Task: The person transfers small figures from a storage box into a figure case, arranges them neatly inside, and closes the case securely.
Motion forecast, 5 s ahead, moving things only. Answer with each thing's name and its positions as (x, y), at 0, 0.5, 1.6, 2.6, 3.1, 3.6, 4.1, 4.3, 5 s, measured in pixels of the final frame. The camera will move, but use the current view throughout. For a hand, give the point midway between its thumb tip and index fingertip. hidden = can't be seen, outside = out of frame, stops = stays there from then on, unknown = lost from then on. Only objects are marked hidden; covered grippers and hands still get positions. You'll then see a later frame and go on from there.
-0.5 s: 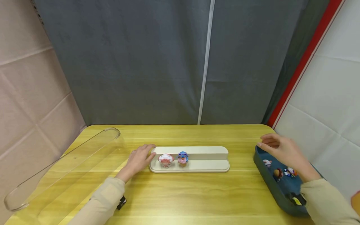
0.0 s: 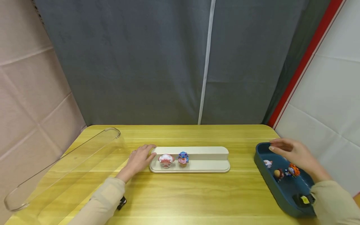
white-headed small figure: (268, 164) (268, 164) (268, 164) (268, 163) (272, 161) (275, 159) (277, 156) (276, 154) (263, 148)
right hand: (273, 146) (272, 156) (270, 164) (268, 164) (272, 161) (275, 158) (278, 155) (277, 154) (264, 147)

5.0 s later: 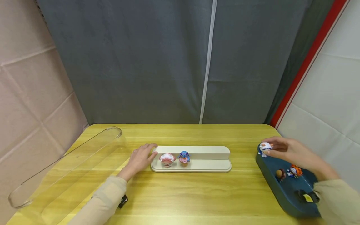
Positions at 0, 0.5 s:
white-headed small figure: (265, 148) (252, 147)
right hand: (266, 147) (253, 146)

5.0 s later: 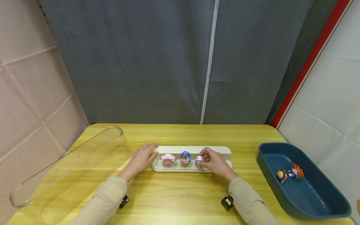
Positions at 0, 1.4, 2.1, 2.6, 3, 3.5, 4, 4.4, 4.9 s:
right hand: (199, 161) (223, 165) (241, 161) (254, 158) (269, 152) (283, 160) (285, 169) (284, 173) (284, 175)

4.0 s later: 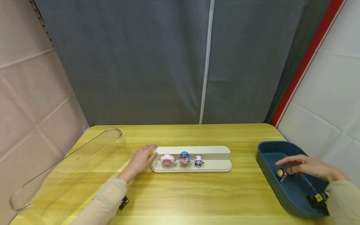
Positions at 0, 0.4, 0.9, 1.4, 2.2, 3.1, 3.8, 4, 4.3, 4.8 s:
brown-headed small figure: (281, 174) (281, 174) (280, 173) (279, 174) (279, 172) (279, 162) (272, 155) (267, 154) (259, 152) (248, 152)
right hand: (284, 168) (284, 172) (283, 173) (281, 174) (280, 170) (281, 160) (274, 152) (269, 151) (260, 149) (247, 150)

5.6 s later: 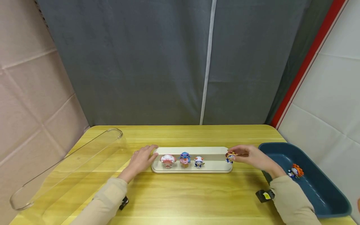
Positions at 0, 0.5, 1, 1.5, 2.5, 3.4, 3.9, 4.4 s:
brown-headed small figure: (231, 157) (220, 159) (213, 162) stops
right hand: (231, 156) (220, 159) (213, 161) (212, 162) (212, 161) (225, 160) (234, 157) (247, 150)

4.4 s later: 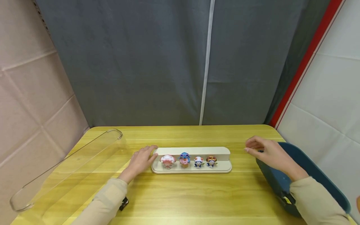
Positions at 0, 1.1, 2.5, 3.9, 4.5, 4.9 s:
orange-haired small figure: (295, 171) (295, 171) hidden (281, 157) (271, 148) (259, 145)
right hand: (246, 149) (287, 148) unknown

